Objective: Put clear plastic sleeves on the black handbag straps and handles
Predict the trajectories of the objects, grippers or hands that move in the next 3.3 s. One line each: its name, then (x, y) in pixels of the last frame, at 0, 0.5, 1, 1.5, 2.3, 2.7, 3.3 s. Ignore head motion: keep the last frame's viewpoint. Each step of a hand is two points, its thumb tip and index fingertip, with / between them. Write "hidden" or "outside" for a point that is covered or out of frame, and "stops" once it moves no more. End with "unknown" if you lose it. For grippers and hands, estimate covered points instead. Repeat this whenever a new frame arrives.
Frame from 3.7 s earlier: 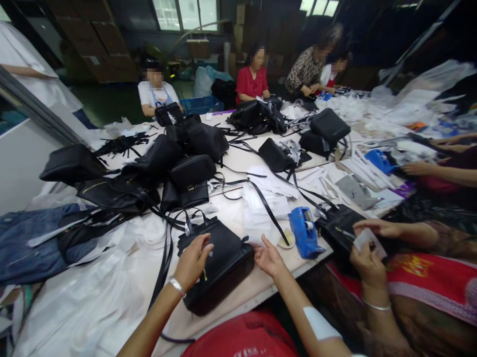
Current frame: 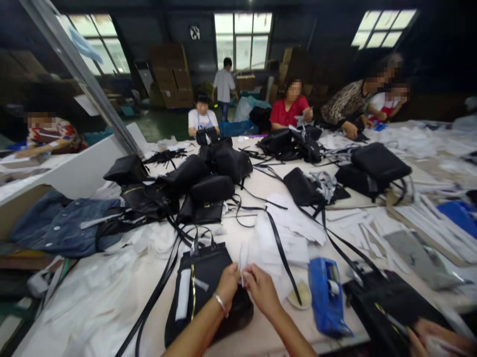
left hand: (250, 271)/(252, 271) (244, 268)/(249, 267) (246, 267)/(248, 268) (248, 272)/(251, 270) (243, 280)/(246, 273) (238, 271)/(236, 280) (242, 277)/(240, 281)
right hand: (246, 275)/(243, 281) (246, 273)/(244, 275) (250, 270)/(247, 255) (247, 268)/(247, 266) (241, 271)/(246, 273) (241, 274)/(246, 275) (246, 275)/(247, 277)

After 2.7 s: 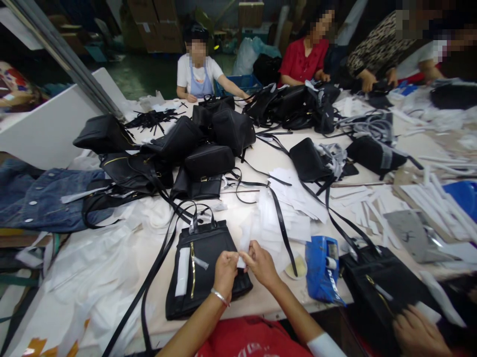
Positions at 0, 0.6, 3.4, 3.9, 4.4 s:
white protective wrap: (243, 249) (247, 250) (260, 257) (260, 261) (252, 264)
left hand: (240, 252)/(238, 259) (245, 257)/(241, 259) (261, 269)/(259, 265) (258, 267)/(260, 265) (254, 267)/(258, 262)
right hand: (243, 253)/(248, 253) (248, 256)/(250, 256) (415, 345)/(396, 336) (279, 282)/(269, 276) (260, 258)/(258, 245)

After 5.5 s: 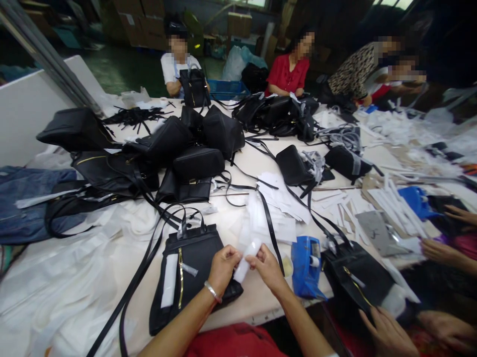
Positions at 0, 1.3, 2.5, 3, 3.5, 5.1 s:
black backpack with gold zipper: (192, 276) (192, 276) (192, 276) (192, 276) (186, 285) (171, 237)
white protective wrap: (247, 260) (238, 259) (228, 254) (231, 249) hidden hidden
black backpack with wrapped handles: (359, 285) (359, 285) hidden hidden hidden (210, 217)
left hand: (243, 254)/(239, 261) (238, 257)/(240, 254) (137, 291)/(140, 286) (107, 318)/(111, 308) (78, 313)/(97, 304) (149, 233)/(164, 237)
right hand: (248, 257)/(252, 253) (243, 249)/(237, 241) (220, 248)/(225, 254) (227, 250)/(228, 247) (163, 319)/(167, 312) (235, 215)/(237, 216)

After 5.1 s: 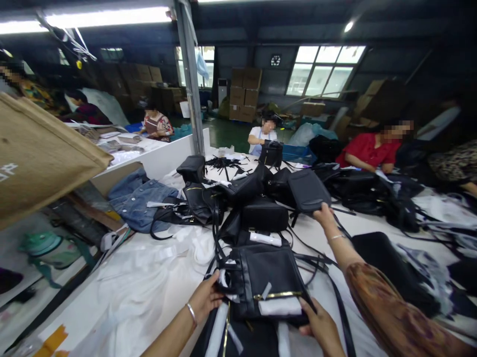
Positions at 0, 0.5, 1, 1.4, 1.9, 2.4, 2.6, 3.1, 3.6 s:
black backpack with gold zipper: (242, 337) (242, 337) (242, 337) (242, 337) (244, 350) outside outside stops
black backpack with wrapped handles: (268, 282) (266, 221) (217, 178) (215, 184) stops
left hand: (220, 273)/(226, 283) (216, 221)/(221, 221) (199, 196)/(194, 191) (201, 207)/(196, 197) (200, 246)/(198, 238) (213, 346)/(216, 342) outside outside (184, 330)/(189, 319)
right hand: (304, 299)/(302, 299) (298, 241)/(294, 241) (229, 182)/(231, 179) (234, 198)/(238, 192) (260, 303)/(265, 297) (269, 331)/(274, 322) (269, 325)/(272, 314) outside outside

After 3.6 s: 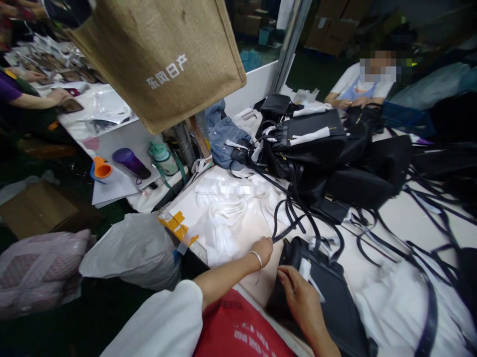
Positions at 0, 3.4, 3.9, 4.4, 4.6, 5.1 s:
clear plastic sleeve: hidden (218, 237) (220, 244) (229, 256) (234, 259) (241, 253)
left hand: (269, 251)/(271, 245) (211, 222)/(209, 227) (212, 220)/(207, 226) (225, 238)/(225, 240) (232, 245)/(233, 246) (240, 239)/(239, 241)
right hand: (283, 276)/(278, 272) (314, 293)/(309, 299) (227, 268)/(233, 265) (239, 262)/(243, 264) (243, 266)/(245, 265) (253, 253)/(250, 252)

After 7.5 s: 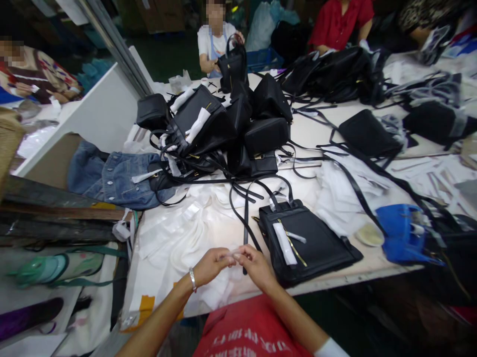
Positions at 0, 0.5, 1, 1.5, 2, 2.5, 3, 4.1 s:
clear plastic sleeve: (236, 258) (228, 261) (208, 260) (213, 258) (213, 259) (213, 255) (215, 253) (215, 252)
left hand: (233, 261)/(233, 266) (224, 262)/(222, 265) (211, 256)/(212, 261) (215, 253)/(215, 259) (215, 255)/(215, 258) (215, 255)/(215, 257) (217, 256)/(215, 256) (215, 253)/(212, 253)
right hand: (238, 257)/(237, 259) (235, 255)/(238, 261) (245, 242)/(245, 242) (241, 227)/(242, 227) (244, 228)/(245, 228) (243, 229)/(244, 230) (242, 230)/(244, 232) (246, 233)/(248, 226)

